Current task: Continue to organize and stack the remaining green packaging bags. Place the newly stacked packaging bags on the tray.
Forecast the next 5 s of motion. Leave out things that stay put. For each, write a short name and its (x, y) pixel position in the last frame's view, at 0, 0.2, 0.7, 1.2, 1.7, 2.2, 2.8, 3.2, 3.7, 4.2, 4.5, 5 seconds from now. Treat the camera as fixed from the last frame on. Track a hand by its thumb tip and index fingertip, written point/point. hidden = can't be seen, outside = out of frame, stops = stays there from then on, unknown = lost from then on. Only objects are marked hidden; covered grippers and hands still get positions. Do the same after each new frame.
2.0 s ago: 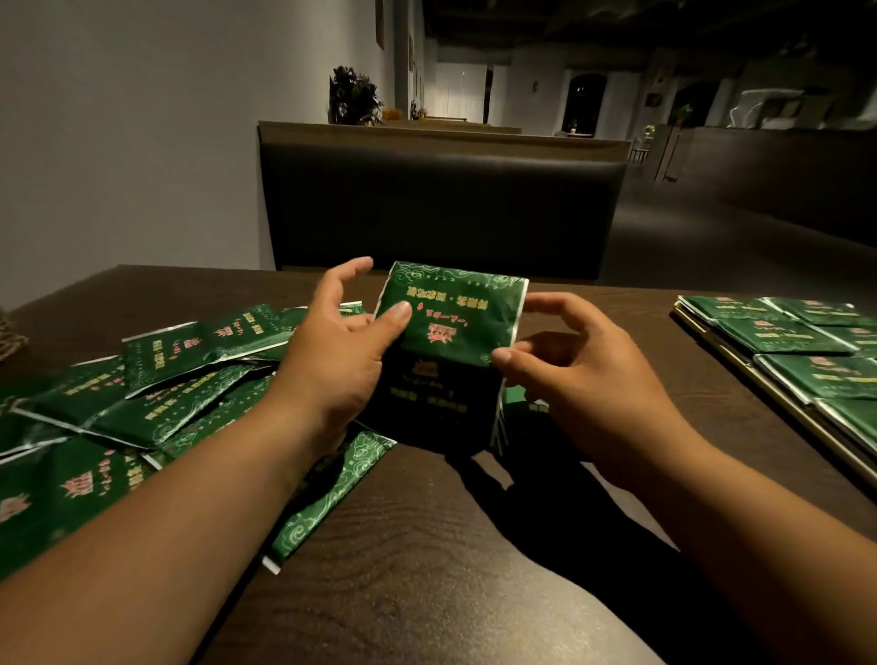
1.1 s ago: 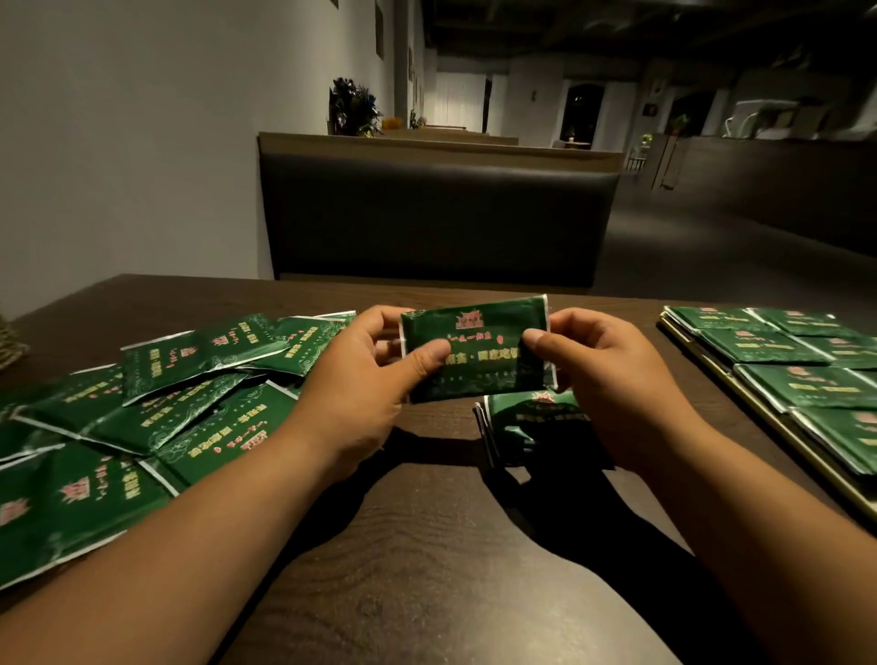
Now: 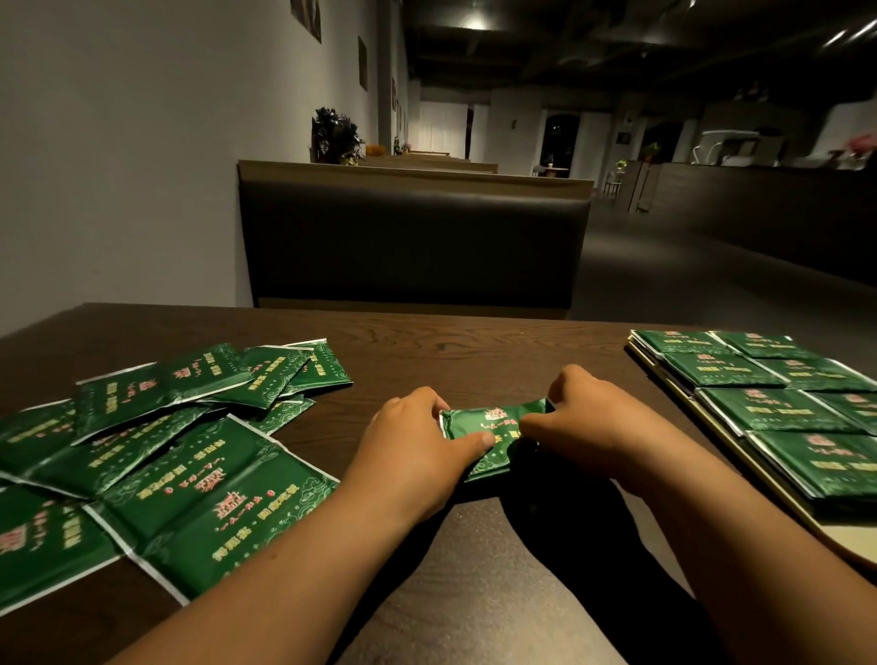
green packaging bag: (493, 433) (488, 430) (484, 382) (478, 410) (478, 408) (523, 441) (716, 380) (738, 312) (705, 324) (679, 326) stops
stack of folded green bags: (491, 473) (484, 475) (469, 349) (472, 377) (477, 381) (523, 407) (664, 360) (731, 338) (695, 343) stops
green packaging bag: (212, 502) (212, 502) (212, 502) (212, 502) (212, 502) (212, 502) (212, 502) hidden hidden hidden hidden (266, 463)
left hand: (491, 431)/(454, 418) (491, 433)/(450, 416) (448, 399)/(432, 354) (470, 413)/(441, 371) (471, 426)/(445, 393) (504, 434)/(479, 411) (651, 375)/(652, 369) (690, 315)/(682, 322) (656, 324)/(658, 332) (650, 302)/(640, 321) (598, 302)/(587, 318) (290, 479)/(243, 439)
right hand: (518, 419)/(550, 399) (510, 418)/(539, 388) (521, 399)/(519, 344) (498, 425)/(506, 384) (500, 423)/(513, 391) (538, 441)/(548, 419) (720, 372)/(730, 363) (762, 324)/(775, 323) (719, 329)/(734, 335) (734, 304)/(756, 315) (694, 307)/(702, 328) (413, 476)/(438, 477)

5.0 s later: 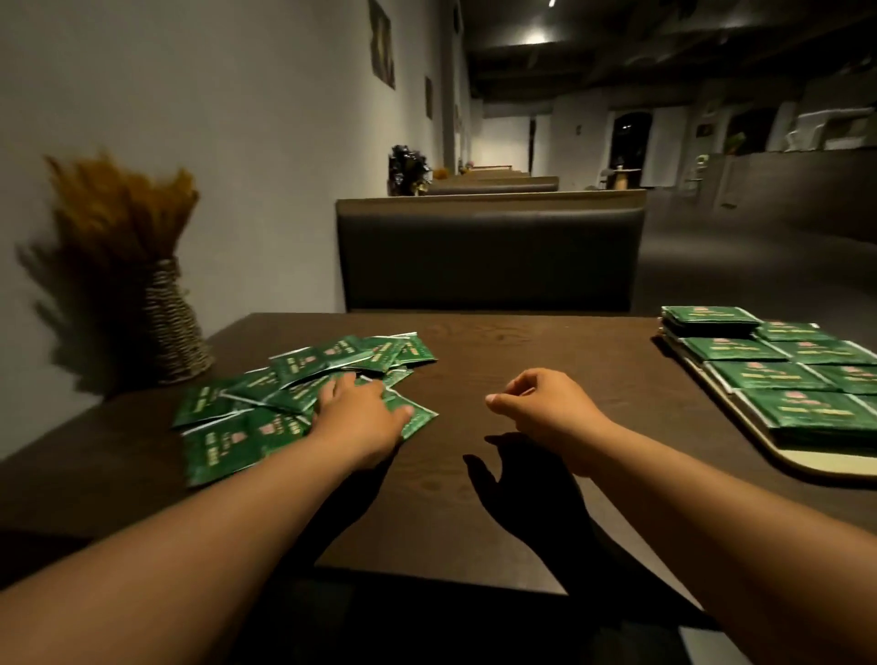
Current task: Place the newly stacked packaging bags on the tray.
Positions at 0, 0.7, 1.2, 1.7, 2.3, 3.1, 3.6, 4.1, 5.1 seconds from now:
green packaging bag: (384, 411) (476, 394) (471, 399) (485, 379) (471, 361) (471, 394) (506, 385) (503, 382) (496, 376)
green packaging bag: (322, 359) (322, 359) (322, 359) (322, 359) (322, 359) (438, 392) (455, 407) (462, 406) (496, 356)
left hand: (410, 402)/(379, 384) (476, 381)/(459, 359) (475, 398)/(458, 361) (476, 378)/(461, 335) (456, 359)/(452, 340) (443, 365)/(445, 355) (467, 394)/(429, 346) (470, 409)/(454, 366) (451, 350)/(440, 337)
right hand: (482, 395)/(497, 399) (492, 377)/(501, 367) (498, 357)/(507, 341) (510, 340)/(518, 323) (493, 355)/(499, 339) (476, 394)/(478, 392) (517, 376)/(531, 378) (479, 391)/(479, 369) (520, 344)/(520, 333)

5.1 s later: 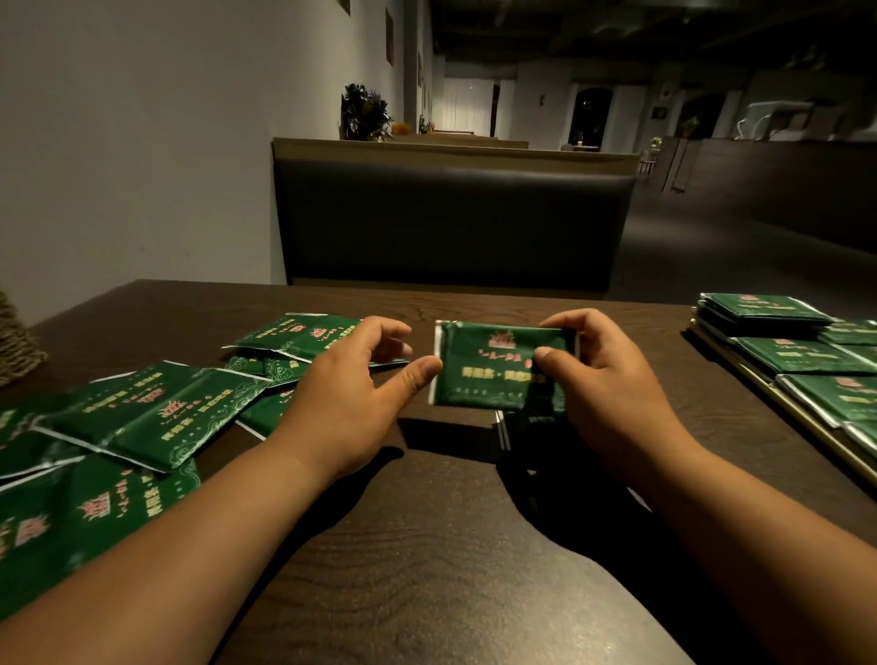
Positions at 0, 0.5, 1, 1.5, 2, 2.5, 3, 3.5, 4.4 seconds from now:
green packaging bag: (528, 431) (528, 431) (528, 431) (528, 431) (528, 431) (528, 431) (528, 431) (528, 431) (585, 451)
green packaging bag: (502, 366) (523, 412) (498, 411) (509, 407) (512, 406) (541, 404) (541, 404) (541, 404) (578, 443)
green packaging bag: (357, 337) (357, 337) (400, 380) (416, 387) (411, 379) (435, 391) (462, 342) (538, 348) (591, 407)
green packaging bag: (302, 336) (302, 336) (315, 345) stops
left hand: (435, 362)/(414, 333) (419, 394)/(367, 343) (405, 371)/(382, 347) (428, 413)/(384, 347) (393, 386)/(389, 335) (434, 407)/(419, 328) (407, 343)/(403, 335) (468, 353)/(467, 364) (547, 391)/(504, 369)
right hand: (540, 350)/(542, 332) (547, 387)/(569, 391) (495, 412)/(508, 404) (508, 407)/(519, 405) (512, 407)/(523, 402) (495, 400)/(495, 335) (510, 369)/(507, 345) (564, 332)/(564, 355) (578, 392)/(616, 385)

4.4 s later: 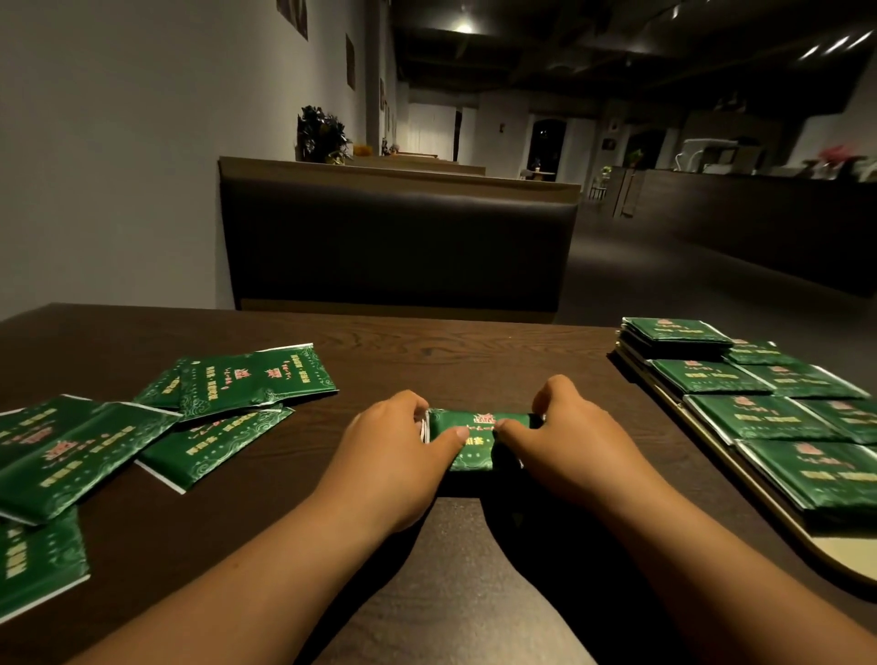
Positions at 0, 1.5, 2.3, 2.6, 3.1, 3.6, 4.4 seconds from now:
green packaging bag: (480, 483) (481, 391) hidden hidden hidden hidden hidden
green packaging bag: (480, 473) (481, 397) hidden hidden hidden hidden hidden
green packaging bag: (482, 439) (481, 420) (502, 463) (602, 442) (795, 355) (790, 329) (756, 338)
left hand: (464, 418)/(427, 396) (463, 434)/(451, 388) (479, 468)/(472, 429) (585, 448)/(559, 417) (696, 360)/(685, 372) (667, 336)/(645, 331) (668, 345)/(649, 338)
right hand: (496, 419)/(533, 410) (499, 439)/(510, 403) (525, 468)/(544, 438) (654, 436)/(660, 411) (850, 364)/(851, 361) (826, 333)/(836, 333) (796, 340)/(817, 346)

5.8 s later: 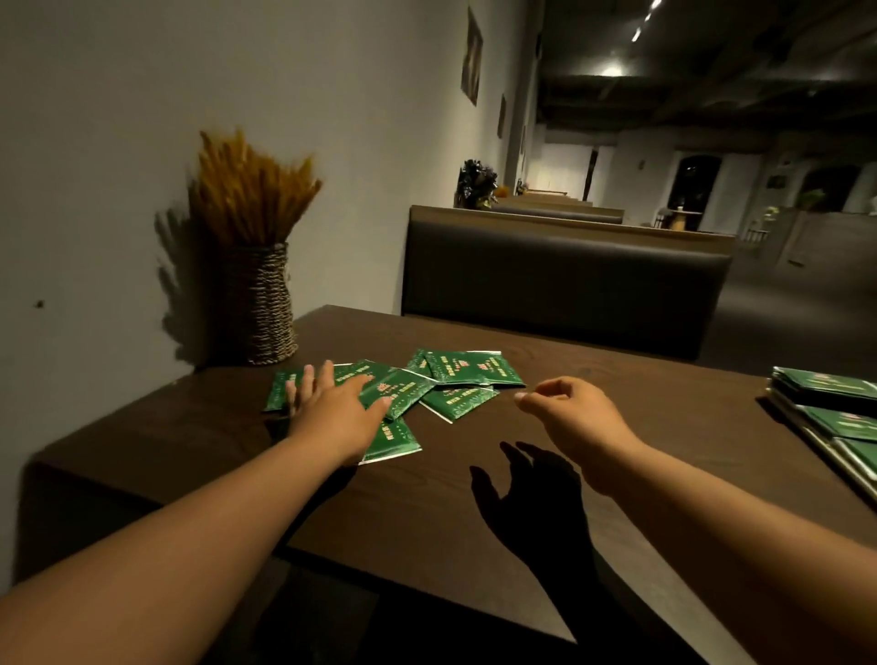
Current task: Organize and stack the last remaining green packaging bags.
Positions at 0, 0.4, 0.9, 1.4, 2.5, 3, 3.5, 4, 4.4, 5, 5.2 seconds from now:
green packaging bag: (384, 387) (430, 389) (594, 426) (583, 421) (617, 389) (626, 436) (620, 426) (640, 422) stops
green packaging bag: (285, 391) (347, 382) (511, 379) (497, 386) (497, 386) (540, 399) (540, 391) (558, 349) (608, 389) (635, 390) (642, 404)
green packaging bag: (384, 439) (411, 447) (551, 462) (555, 437) stops
green packaging bag: (473, 367) (481, 367) (601, 360) (619, 358) stops
green packaging bag: (458, 400) (480, 403) (635, 390) (645, 379) stops
green packaging bag: (419, 363) (431, 357) (563, 367) (583, 369) stops
left hand: (389, 390)/(365, 369) (432, 416)/(417, 386) (598, 416)/(573, 413) (591, 413)/(574, 356) (596, 379)/(598, 384) (545, 395)/(503, 372) (540, 393)/(509, 349) (522, 325)/(508, 316) (577, 360)/(578, 361) (603, 381)/(592, 392) (590, 419)/(563, 402)
right hand: (515, 389)/(531, 386) (537, 388)/(557, 383) (648, 393)/(654, 395) (619, 409)/(622, 397) (649, 387)/(657, 371) (648, 420)/(657, 408) (617, 434)/(616, 413) (628, 396)/(639, 375) (637, 390)/(657, 353) (655, 383)/(669, 359) (667, 391)/(682, 369)

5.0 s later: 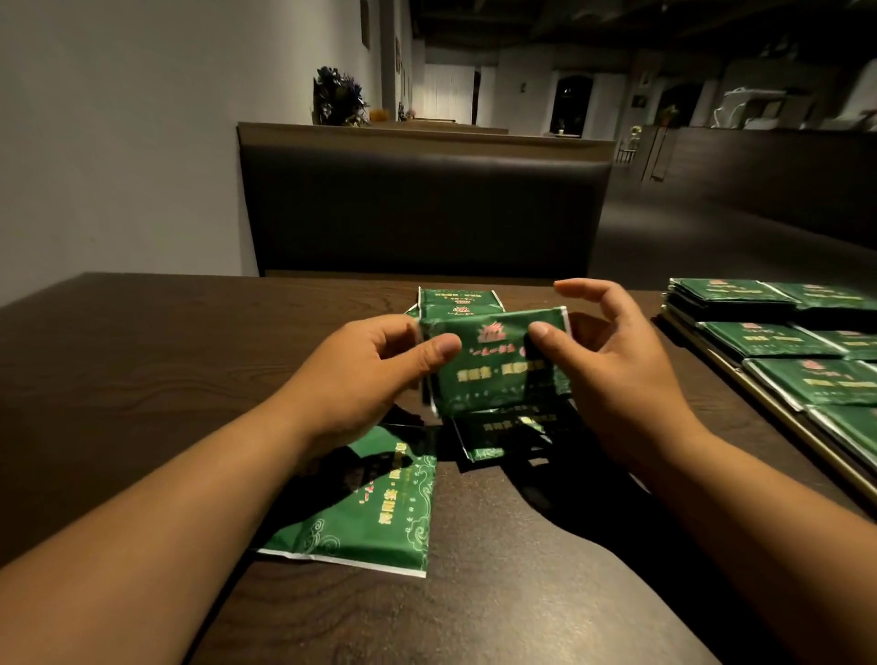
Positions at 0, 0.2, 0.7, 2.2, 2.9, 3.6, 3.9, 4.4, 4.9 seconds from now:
green packaging bag: (507, 433) (507, 433) (507, 433) (507, 433) (507, 433) (513, 467) (513, 469) (508, 311) (497, 347)
green packaging bag: (496, 361) (517, 372) (500, 409) (518, 428) (518, 428) (517, 453) (517, 454) (513, 314) (502, 353)
green packaging bag: (352, 496) (352, 496) (339, 494) (486, 345) (513, 396) (509, 405) (507, 407) (504, 360) (492, 386)
left hand: (456, 343)/(449, 358) (443, 409)/(410, 381) (419, 479)/(376, 437) (434, 324)/(441, 332) (500, 398)/(472, 342) (508, 419)/(474, 377) (509, 425)/(472, 379) (474, 384)/(455, 327) (470, 374)/(463, 343)
right hand: (536, 331)/(553, 290) (555, 337)/(572, 301) (536, 377)/(560, 337) (540, 305)/(569, 278) (545, 384)/(565, 380) (527, 392)/(563, 351) (525, 399)/(556, 351) (540, 369)/(552, 304) (516, 411)/(510, 357)

